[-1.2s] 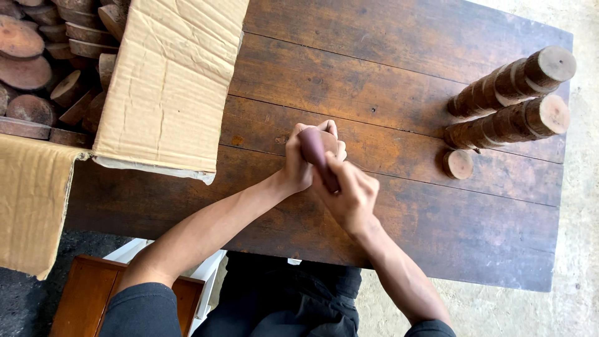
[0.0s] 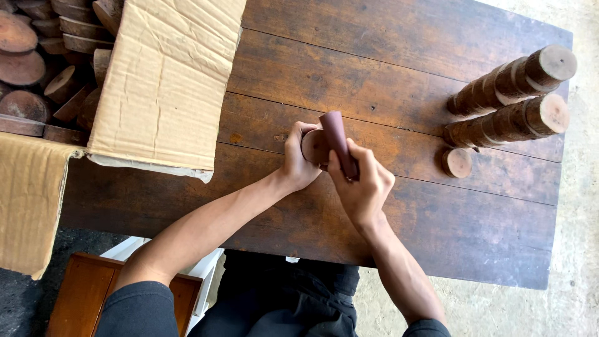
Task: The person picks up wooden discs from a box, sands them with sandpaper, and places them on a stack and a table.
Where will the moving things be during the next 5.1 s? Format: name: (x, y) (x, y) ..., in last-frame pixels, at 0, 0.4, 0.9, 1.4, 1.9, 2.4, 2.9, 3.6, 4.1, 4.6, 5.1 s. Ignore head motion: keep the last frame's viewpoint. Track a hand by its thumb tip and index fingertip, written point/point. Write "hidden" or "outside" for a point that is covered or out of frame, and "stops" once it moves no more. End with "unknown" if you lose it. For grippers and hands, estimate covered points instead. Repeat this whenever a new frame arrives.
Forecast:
maroon sandpaper roll: (339, 144) (325, 149) (331, 146) (336, 146) (341, 143) (340, 141) (338, 139) (305, 153) (306, 152) (310, 149) (323, 142)
left hand: (315, 128)/(323, 138) (314, 127)/(333, 136) (314, 131)/(325, 141) (315, 130)/(324, 144) (316, 127)/(327, 139) (318, 128)/(325, 140) (316, 129)/(323, 141) (314, 123)/(336, 139) (318, 125)/(336, 139) stops
right hand: (328, 157)/(338, 150) (319, 163)/(330, 156) (324, 159)/(333, 152) (327, 158)/(338, 151) (330, 154)/(342, 150) (329, 153)/(341, 148) (331, 150)/(342, 140) (307, 168)/(311, 154) (310, 167)/(313, 153) (313, 163)/(315, 149) (321, 158)/(324, 144)

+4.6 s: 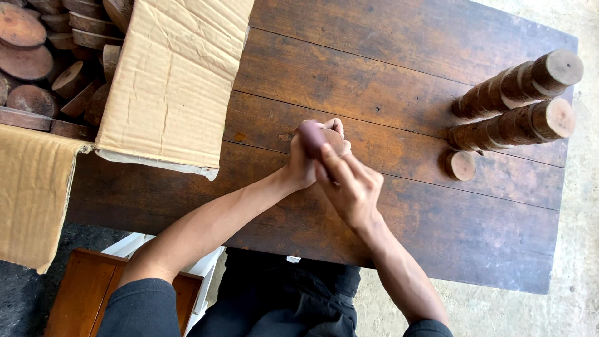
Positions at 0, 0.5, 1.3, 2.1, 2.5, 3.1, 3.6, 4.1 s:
round wooden disc: (328, 144) (321, 146) (327, 145) (319, 144) (319, 144) (328, 142) (328, 142) (381, 160)
maroon sandpaper roll: (316, 148) (330, 141) (310, 152) (327, 146) (339, 144) (322, 153) (377, 132) (380, 120)
left hand: (320, 126)/(339, 138) (321, 128)/(337, 137) (319, 124)/(341, 137) (319, 124)/(331, 134) (316, 125)/(324, 132) (319, 121)/(333, 132) (324, 121)/(341, 130) (374, 158)/(367, 139)
right hand: (319, 162)/(322, 148) (327, 158)/(330, 143) (315, 166)/(318, 154) (328, 161)/(333, 147) (335, 157)/(341, 143) (326, 168)/(330, 154) (372, 138)/(384, 126) (375, 128)/(384, 122)

